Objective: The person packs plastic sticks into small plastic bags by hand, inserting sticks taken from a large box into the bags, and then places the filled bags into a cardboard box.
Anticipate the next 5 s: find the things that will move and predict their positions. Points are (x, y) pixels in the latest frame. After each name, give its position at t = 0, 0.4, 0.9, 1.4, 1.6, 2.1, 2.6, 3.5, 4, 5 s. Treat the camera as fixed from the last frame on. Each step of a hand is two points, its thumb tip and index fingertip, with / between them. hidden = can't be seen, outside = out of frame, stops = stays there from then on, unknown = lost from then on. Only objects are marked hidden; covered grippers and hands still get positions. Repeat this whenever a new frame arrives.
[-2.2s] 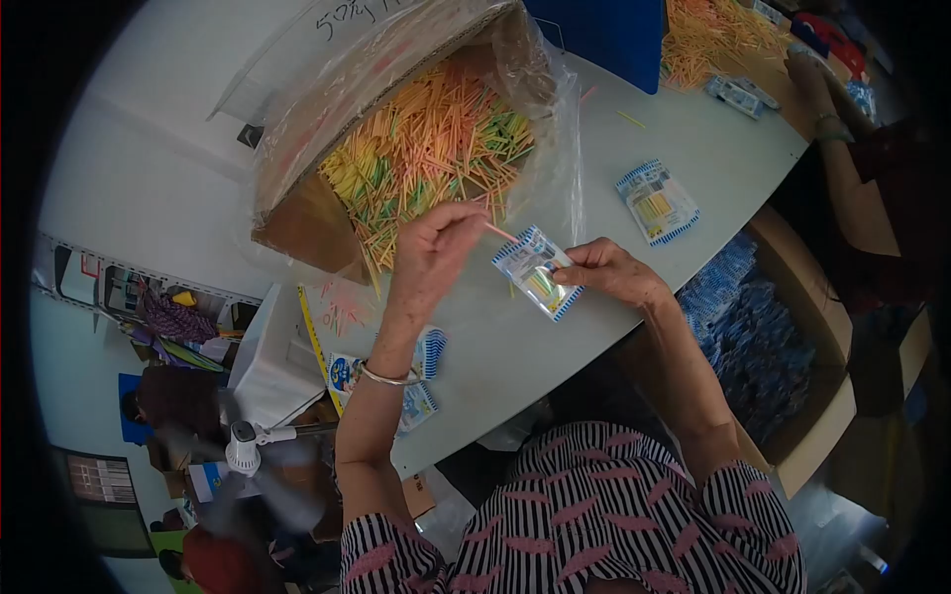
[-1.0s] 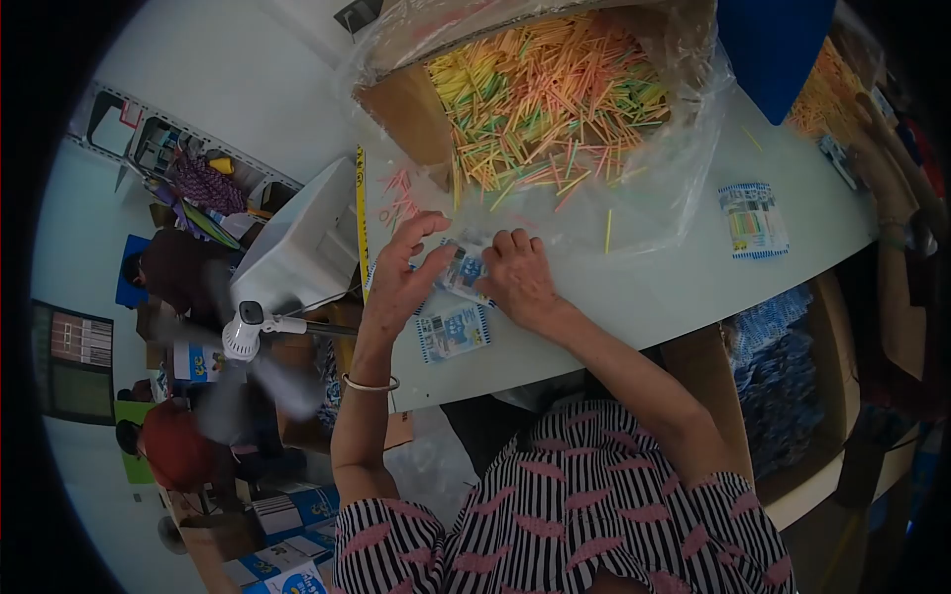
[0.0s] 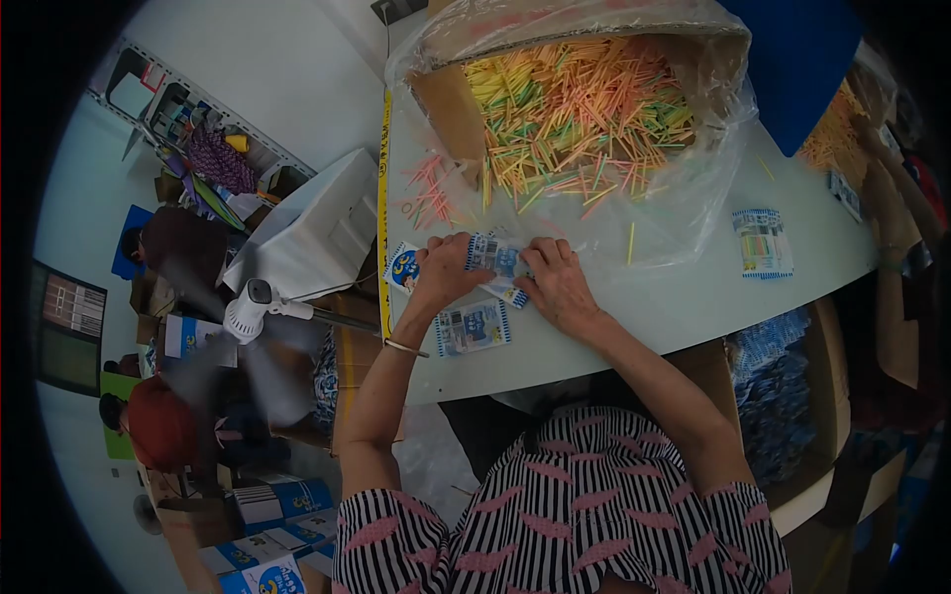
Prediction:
small blue-and-white plastic bag: (473, 327) (473, 327) (473, 327) (473, 327) (473, 327) (473, 327) (473, 327) (522, 310) (551, 279) (593, 205)
stack of empty blue-and-white bags: (496, 264) (500, 264) (503, 269) (513, 277) (515, 280) (518, 199) (511, 236) stops
left hand: (484, 276)/(469, 248) (484, 257)/(480, 243) (489, 262)/(486, 249) (494, 265)/(502, 253) (504, 269)/(513, 258) (491, 180)/(495, 157) (478, 286)/(485, 249) (512, 320)/(515, 285) (537, 283)/(536, 275) (532, 148)/(512, 161)
right hand: (522, 283)/(524, 256) (525, 278)/(528, 246) (526, 278)/(527, 247) (533, 271)/(529, 247) (532, 268)/(536, 242) (533, 311)/(539, 278) (538, 316)/(541, 286) (526, 328)/(523, 309) (583, 296)/(590, 282) (621, 208)/(626, 217)

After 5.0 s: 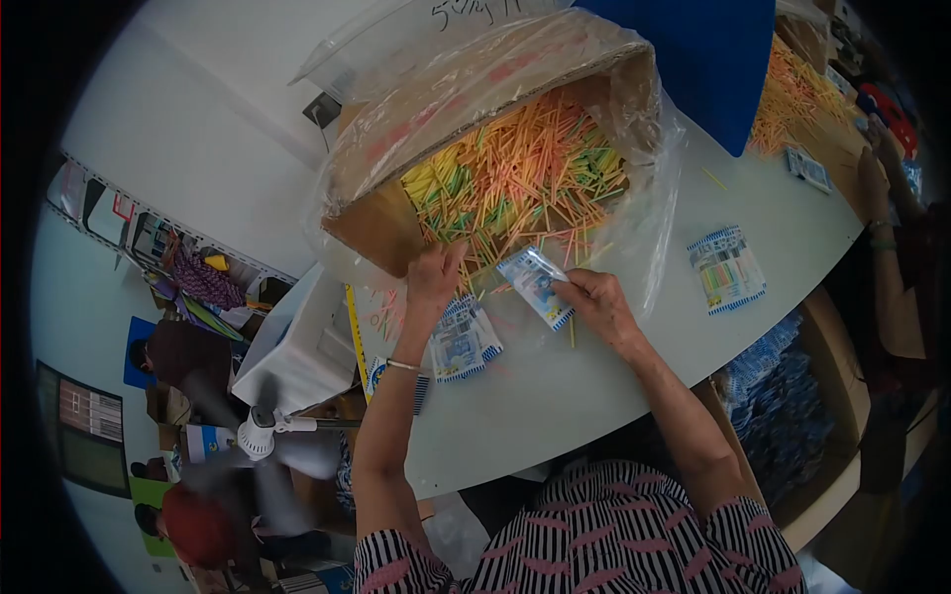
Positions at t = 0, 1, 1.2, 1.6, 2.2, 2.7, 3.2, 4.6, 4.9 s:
small blue-and-white plastic bag: (538, 287) (543, 286) (545, 282) (560, 252) (504, 212) (509, 215) (530, 218) (560, 290) (560, 293)
bunch of colorful plastic sticks: hidden hidden (446, 193) (473, 220) (540, 291) (546, 294) (539, 296) (514, 237) (500, 242)
left hand: (463, 248)/(450, 262) (467, 193)/(461, 187) (455, 198)/(449, 196) (477, 225)/(488, 226) (545, 263)/(556, 267) (553, 270)/(560, 267) (539, 260)/(548, 261) (534, 239)/(552, 255) (520, 242)/(537, 253)
right hand: (560, 289)/(568, 294) (559, 288)/(567, 296) (561, 287)/(563, 291) (570, 258)/(559, 264) (515, 215)/(510, 220) (518, 221)/(531, 216) (541, 219)/(536, 217) (570, 297)/(561, 293) (569, 295)/(560, 291)

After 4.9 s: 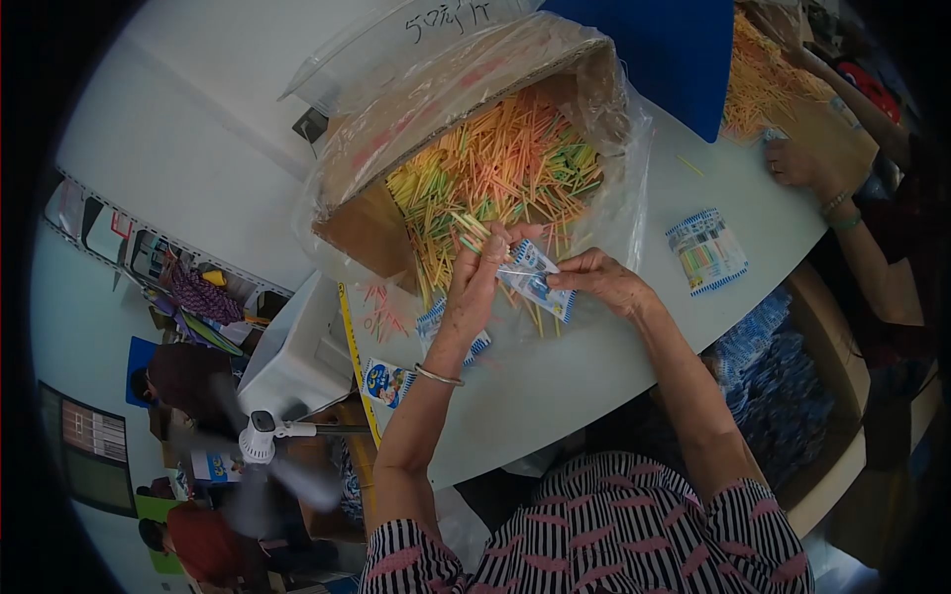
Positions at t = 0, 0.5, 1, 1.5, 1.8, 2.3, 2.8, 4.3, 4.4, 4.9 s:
small blue-and-white plastic bag: (538, 281) (540, 282) (549, 288) (596, 248) (582, 279) (580, 300) (569, 302) (535, 299) (537, 301) (543, 294)
bunch of colorful plastic sticks: (477, 235) (504, 251) hidden hidden hidden hidden hidden hidden hidden hidden
small bunch of orange plastic sticks: hidden hidden hidden (531, 288) (521, 291) (508, 278) (505, 261) (507, 238) (513, 237) hidden
left hand: (495, 233)/(513, 243) (506, 243)/(518, 229) (536, 261)/(539, 235) (553, 310)/(519, 271) (525, 310)/(509, 274) (501, 281)/(495, 260) (497, 268)/(492, 259) (513, 246)/(521, 244) (522, 248)/(530, 246) (490, 231)/(489, 222)
right hand: (548, 283)/(541, 281) (549, 284)/(542, 282) (549, 288)/(539, 284) (605, 238)/(592, 240) (585, 278)/(570, 266) (578, 304)/(567, 296) (574, 307)/(563, 298) (537, 306)/(526, 299) (535, 308)/(523, 299) (542, 301)/(529, 292)

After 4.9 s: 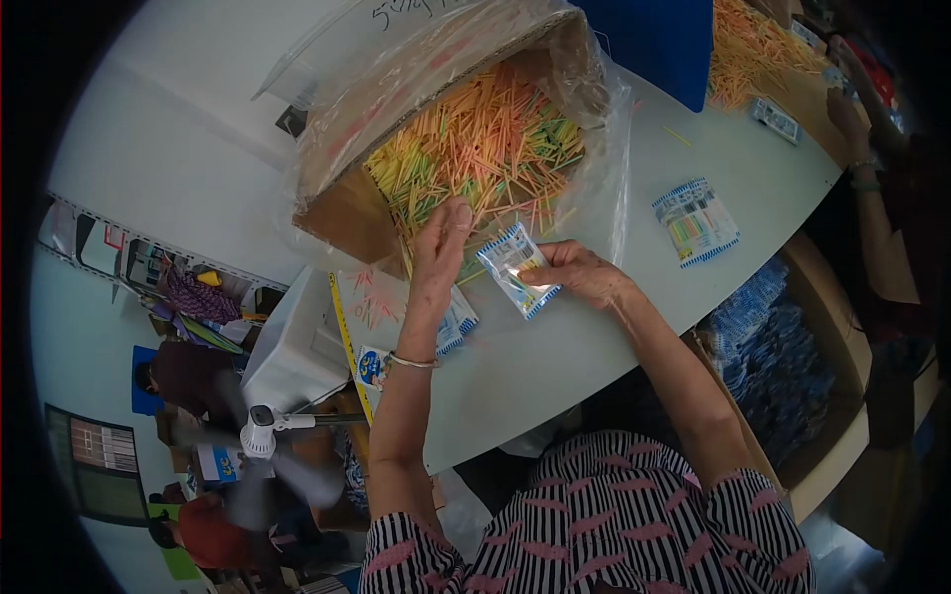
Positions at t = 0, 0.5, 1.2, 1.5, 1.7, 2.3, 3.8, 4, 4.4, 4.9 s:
small blue-and-white plastic bag: (520, 270) (518, 265) (518, 263) (517, 260) (515, 262) (525, 281) (693, 222) stops
small blue-and-white plastic bag: hidden hidden hidden hidden hidden hidden (430, 316) (431, 314) (436, 308) (442, 294)
left hand: (466, 210)/(466, 201) (511, 253)/(507, 226) (517, 265)/(505, 222) (514, 269)/(503, 220) (510, 268)/(500, 223) (524, 274)/(522, 240) (413, 266)/(418, 255) (404, 281)/(406, 270) (431, 294)/(416, 276) (429, 288)/(429, 279)
right hand: (523, 278)/(510, 269) (524, 273)/(519, 269) (530, 280)/(523, 274) (532, 274)/(526, 271) (531, 273)/(527, 272) (531, 283)/(527, 283) (446, 326)/(456, 303) (449, 318)/(459, 299) (462, 313)/(465, 296) (466, 304)/(466, 287)

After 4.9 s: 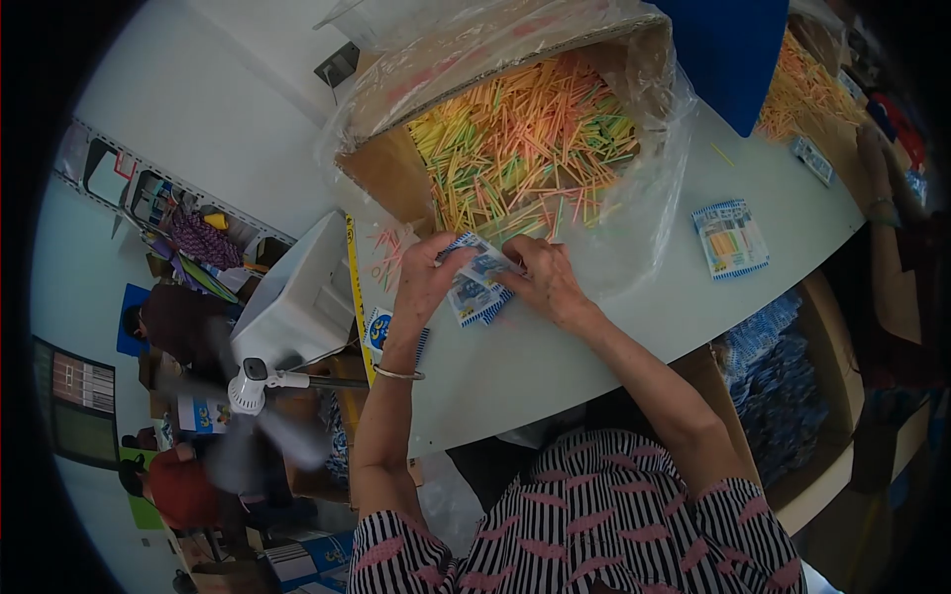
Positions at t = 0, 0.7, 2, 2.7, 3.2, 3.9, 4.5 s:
small blue-and-white plastic bag: (483, 264) (565, 232) (575, 259) (568, 247) (569, 222) (565, 236) (563, 239)
bunch of yellow-green plastic sticks: hidden hidden hidden hidden (507, 154) (522, 172) (522, 197)
left hand: (469, 256)/(470, 247) (555, 210)/(540, 212) (628, 134)/(614, 120) (607, 127)/(595, 124) (517, 142)/(531, 148) (534, 177)/(563, 180) (537, 204)/(551, 187)
right hand: (504, 279)/(508, 261) (577, 238)/(585, 243) (580, 243)/(584, 243) (582, 242)/(590, 244) (587, 227)/(598, 244) (580, 237)/(572, 243) (578, 241)/(569, 241)

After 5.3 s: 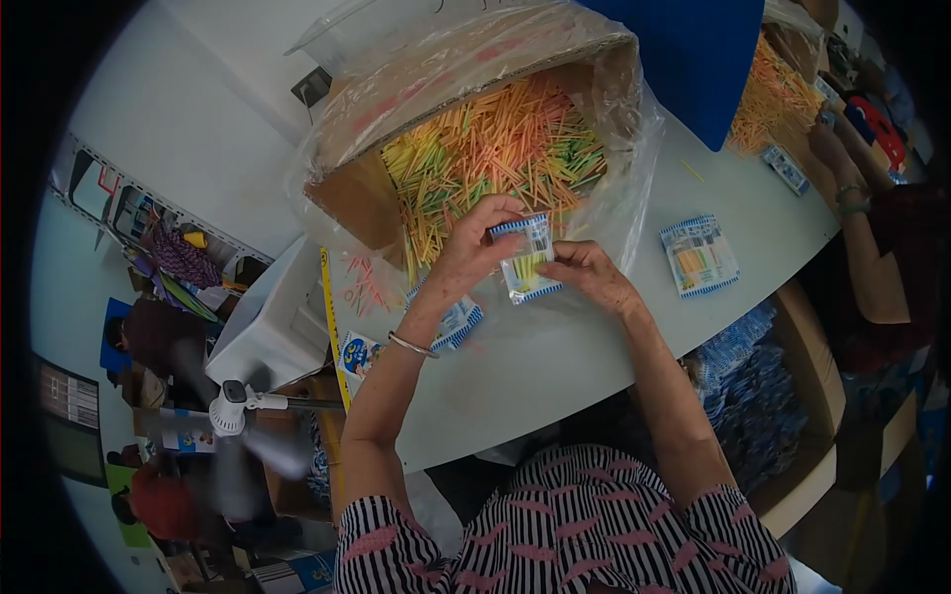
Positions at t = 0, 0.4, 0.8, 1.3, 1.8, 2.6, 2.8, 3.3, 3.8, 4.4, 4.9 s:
small blue-and-white plastic bag: (528, 258) (537, 257) (541, 253) (550, 247) (546, 253) (537, 278) (547, 282) (690, 258) stops
small blue-and-white plastic bag: hidden hidden hidden hidden hidden hidden hidden (448, 307) (440, 303) (484, 282) (563, 247)
small blue-and-white plastic bag: hidden hidden hidden hidden hidden hidden hidden hidden (456, 317) (496, 313) (496, 313)
bunch of yellow-green plastic sticks: (526, 269) (540, 266) (545, 262) (551, 257) (548, 265) (537, 290) (545, 294) (689, 270) (694, 261) stops
left hand: (523, 242)/(522, 210) (538, 245)/(537, 208) (534, 253)/(534, 204) (484, 253)/(485, 240) (495, 255)/(503, 227) (517, 244)/(520, 230) (533, 251)/(535, 248) (445, 310)/(435, 277) (424, 291)/(414, 272) (470, 272)/(470, 268) (548, 186)/(544, 186)
right hand: (543, 269)/(531, 260) (541, 271)/(532, 263) (540, 275)/(535, 270) (544, 269)/(538, 259) (546, 267)/(537, 265) (538, 295)/(535, 298) (537, 294)/(536, 299) (691, 247)/(704, 230) (558, 284)/(572, 237) (500, 280)/(497, 273) (578, 255)/(577, 257)

